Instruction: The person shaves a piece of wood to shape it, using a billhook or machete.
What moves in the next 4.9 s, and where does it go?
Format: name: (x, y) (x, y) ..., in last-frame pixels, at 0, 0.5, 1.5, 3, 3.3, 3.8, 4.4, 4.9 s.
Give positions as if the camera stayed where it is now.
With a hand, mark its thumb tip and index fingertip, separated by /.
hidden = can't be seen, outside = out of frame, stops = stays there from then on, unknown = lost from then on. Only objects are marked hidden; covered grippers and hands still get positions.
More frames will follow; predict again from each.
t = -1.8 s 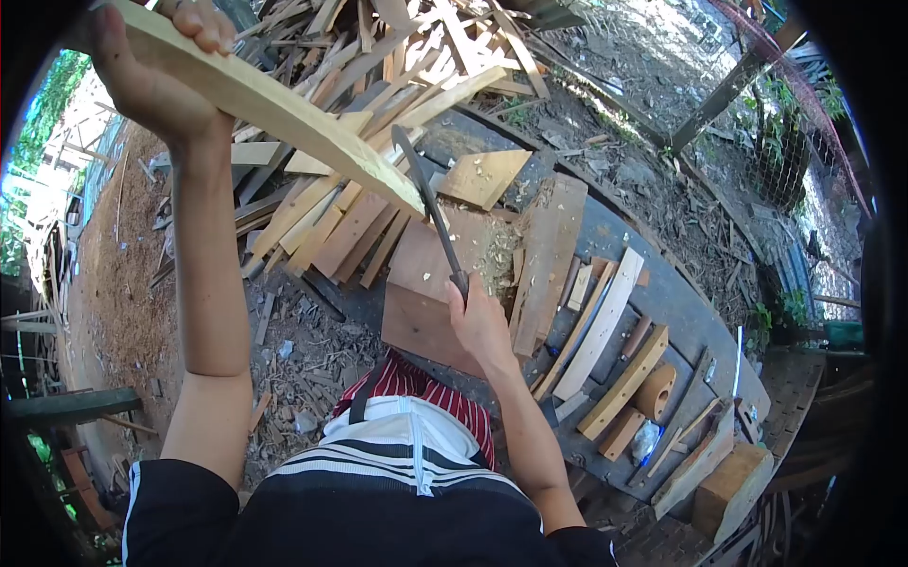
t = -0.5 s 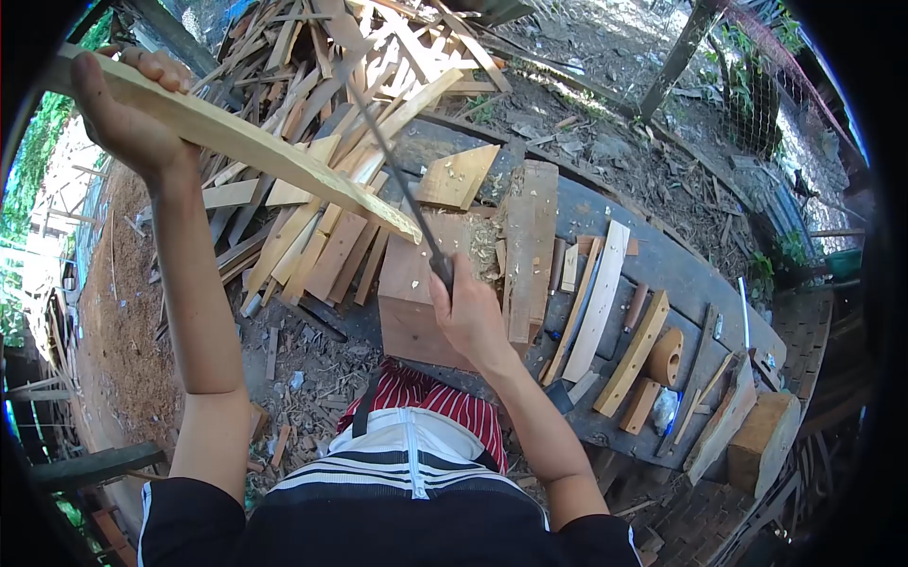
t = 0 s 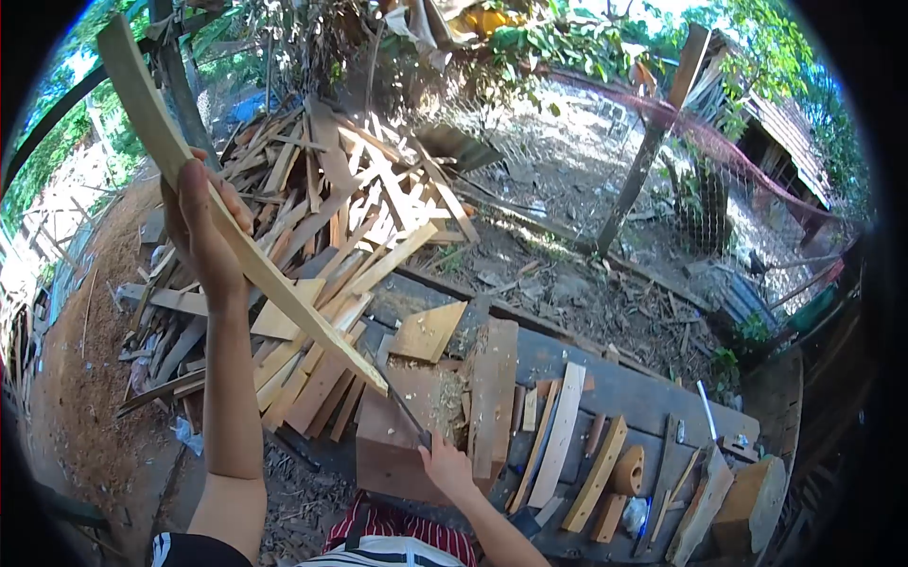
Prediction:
long curved pale wooden plank: (234, 238) (247, 245) (257, 276) (192, 351) (196, 350) (209, 365) (231, 352) (254, 327)
billhook with dark hooked blade: (417, 428) (423, 426) (421, 422) (419, 423) (421, 422) (432, 430) (418, 424) (440, 369)
left hand: (186, 163)/(209, 152) (187, 150)/(200, 160) (155, 162)/(161, 159) (99, 322)/(113, 305) (96, 311)/(99, 287) (95, 333)/(109, 323) (110, 310)/(132, 299) (144, 255)/(166, 251)
right hand: (420, 450)/(436, 438) (422, 448)/(434, 431) (424, 446)/(434, 428) (423, 445)/(434, 431) (423, 443)/(437, 432) (426, 444)/(434, 443) (416, 438)/(424, 432) (404, 390)/(418, 358)

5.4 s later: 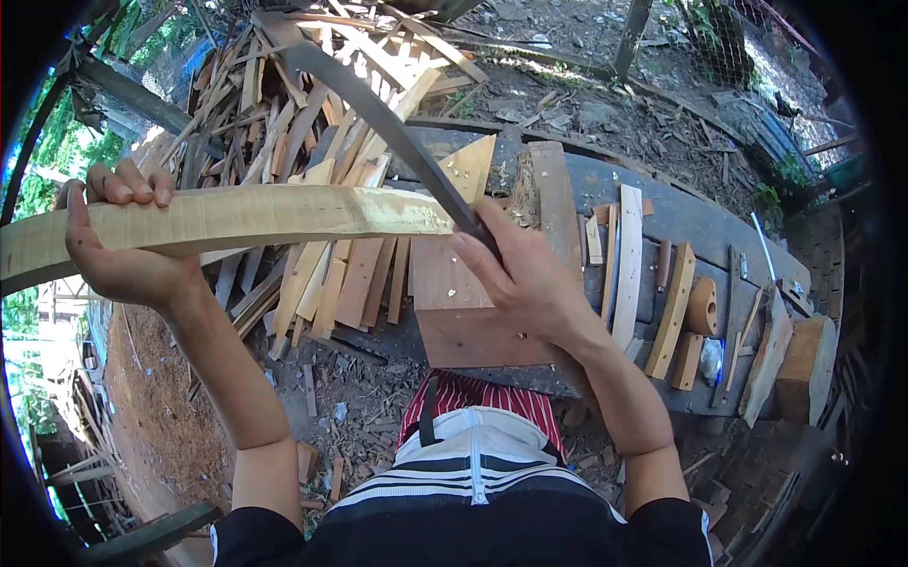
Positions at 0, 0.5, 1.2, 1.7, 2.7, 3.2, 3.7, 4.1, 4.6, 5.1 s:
long curved pale wooden plank: (227, 218) (221, 242) (253, 268) (270, 247) (307, 227) (296, 243) (283, 255) (291, 258) (307, 242) (312, 247)
billhook with dark hooked blade: (468, 223) (455, 264) (502, 260) (509, 283) (503, 186) (496, 236) (500, 261) (492, 250) (510, 167) (496, 255)
left hand: (77, 199)/(95, 197) (86, 230)/(85, 220) (64, 323)/(54, 291) (70, 260)/(81, 253) (85, 287)/(63, 246) (88, 284)/(70, 254) (92, 304)/(69, 275) (106, 336)/(71, 293) (99, 298)/(84, 240) (105, 279)/(70, 230)
right hand: (463, 243)/(475, 234) (453, 280)/(465, 262) (510, 280)/(521, 273) (510, 291)/(512, 300) (504, 210)/(511, 207) (493, 245)/(505, 241) (499, 271)/(510, 272) (487, 248)/(501, 246) (495, 208)/(516, 206) (493, 262)/(496, 275)

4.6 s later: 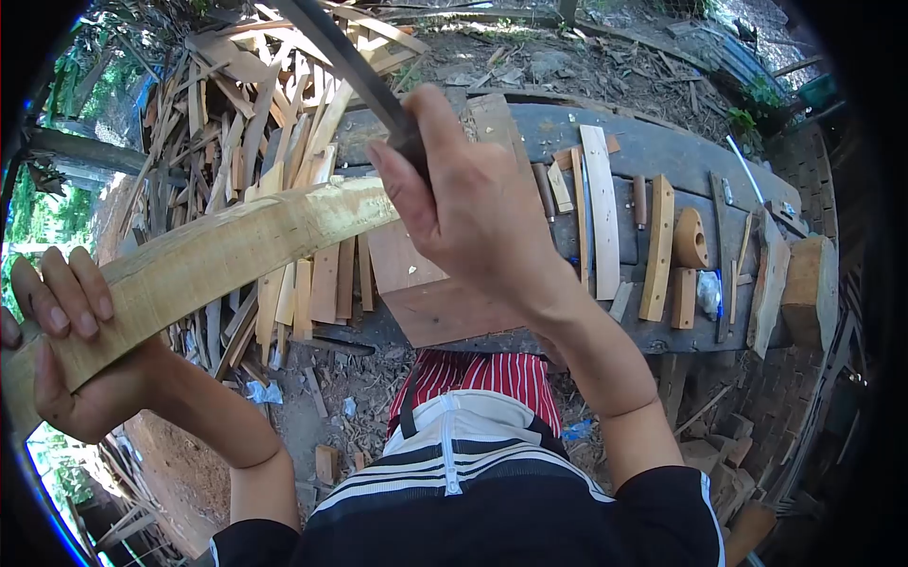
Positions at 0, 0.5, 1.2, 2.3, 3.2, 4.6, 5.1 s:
long curved pale wooden plank: (201, 262) (186, 270) (173, 267) (205, 244) (187, 264) (181, 279) (176, 275)
billhook with dark hooked blade: (400, 128) (443, 223) (444, 230) (435, 224) (436, 225) (427, 230) (421, 216)
left hand: (49, 357)/(32, 316) (44, 342)/(16, 314) (42, 300)/(19, 288) (44, 351)/(19, 312) (52, 357)/(23, 330) (56, 346)/(34, 329) (51, 318)/(28, 306)
right hand: (390, 175)/(420, 167) (439, 231)/(448, 243) (445, 245)/(460, 234) (434, 235)/(446, 228) (435, 234)/(441, 245) (426, 241)/(444, 232) (412, 222)/(430, 227)

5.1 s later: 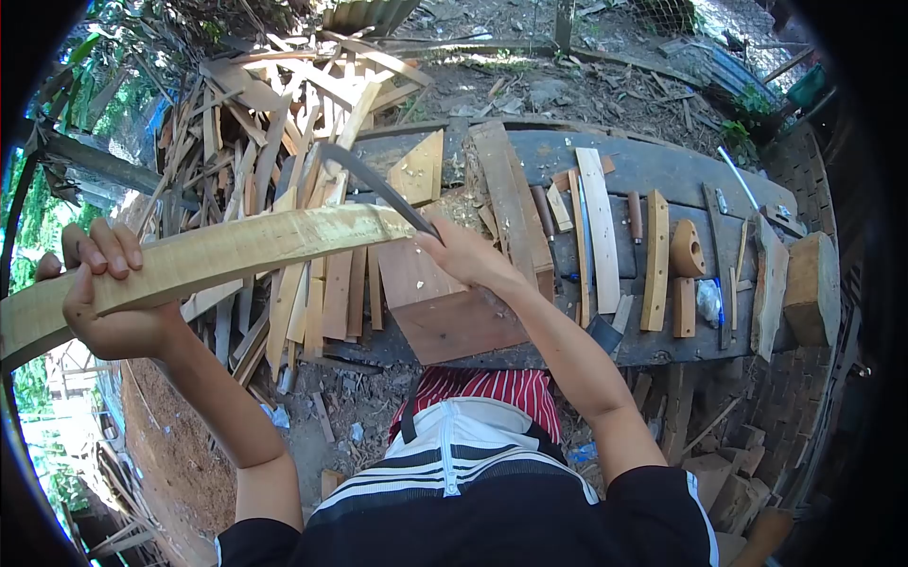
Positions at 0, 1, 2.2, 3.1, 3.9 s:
billhook with dark hooked blade: (427, 230) (421, 209) (434, 250) (468, 250) (432, 239)
left hand: (87, 273)/(66, 257) (90, 314)/(68, 289) (88, 305)/(82, 294) (90, 331)/(65, 278) (93, 288)/(79, 281)
right hand: (419, 234)/(435, 240) (418, 215)/(431, 222) (431, 251)/(445, 247) (465, 257)/(475, 266) (433, 250)/(449, 244)

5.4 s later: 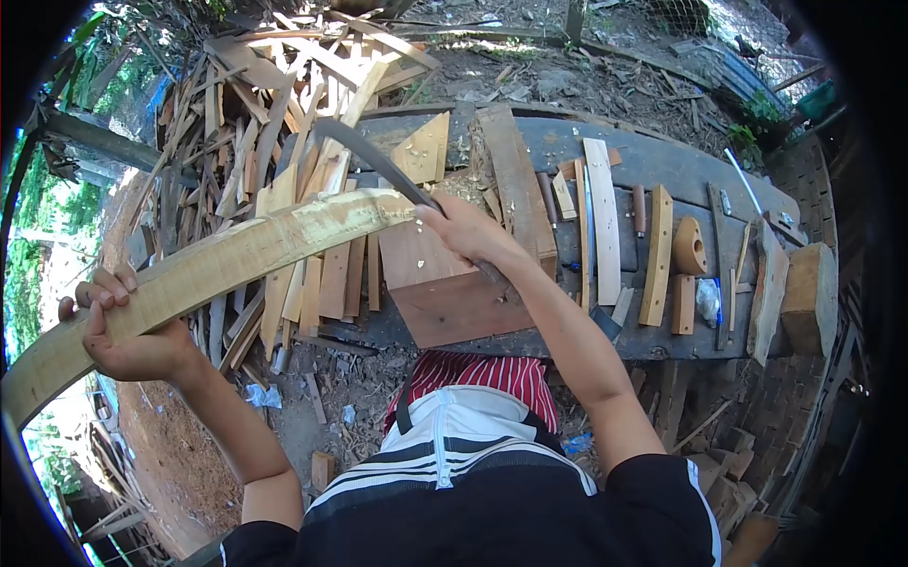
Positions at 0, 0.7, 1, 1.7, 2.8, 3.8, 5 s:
long curved pale wooden plank: (210, 265) (216, 240) (216, 239) (231, 222) (237, 199) (236, 186) (227, 232)
billhook with dark hooked blade: (423, 201) (446, 220) (447, 222) (445, 224) (465, 231) (453, 229) (457, 228)
left hand: (96, 304)/(76, 292) (93, 279)/(67, 259) (91, 279)/(80, 263) (88, 241)/(67, 231) (80, 228)/(84, 203) (87, 189)/(91, 177) (51, 319)/(68, 252)
right hand: (417, 210)/(431, 217) (445, 228)/(456, 242) (443, 223)/(446, 242) (442, 230)/(457, 234) (454, 222)/(459, 240) (446, 218)/(451, 240) (446, 222)/(451, 241)

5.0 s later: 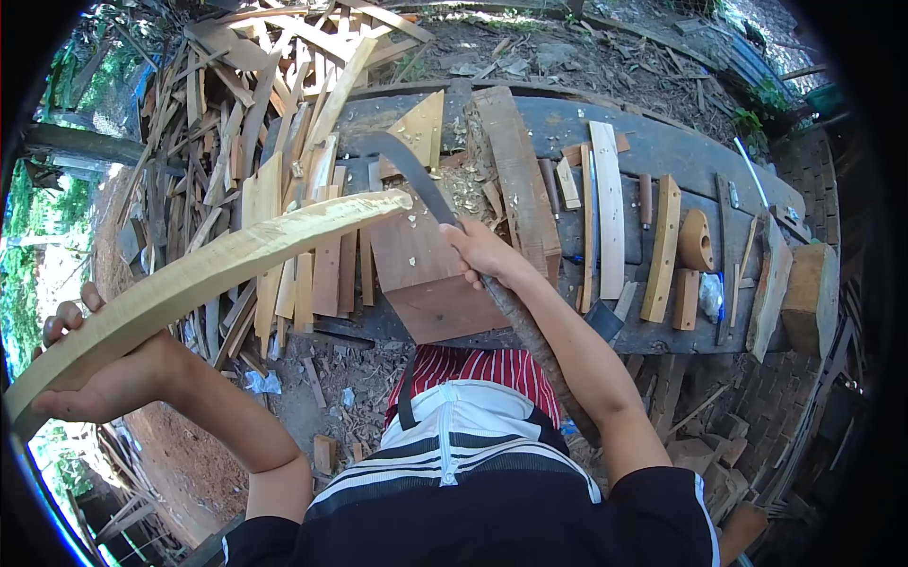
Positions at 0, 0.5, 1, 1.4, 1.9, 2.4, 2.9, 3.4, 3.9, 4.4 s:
long curved pale wooden plank: (199, 274) (203, 235) (180, 251) (192, 221) (167, 231) (189, 216) (172, 247) (174, 251) (171, 238) (161, 242)
billhook with dark hooked blade: (454, 230) (414, 217) (422, 219) (440, 158) (436, 244) (416, 205) (426, 239) (424, 245) (411, 232) (426, 243)
right hand: (442, 225)/(448, 243) (407, 218)/(428, 210) (413, 228)/(431, 237) (397, 199)/(426, 187) (430, 240)/(438, 263) (413, 230)/(433, 218) (416, 244)/(430, 263) (425, 259)/(443, 245) (402, 245)/(422, 246) (425, 256)/(445, 248)

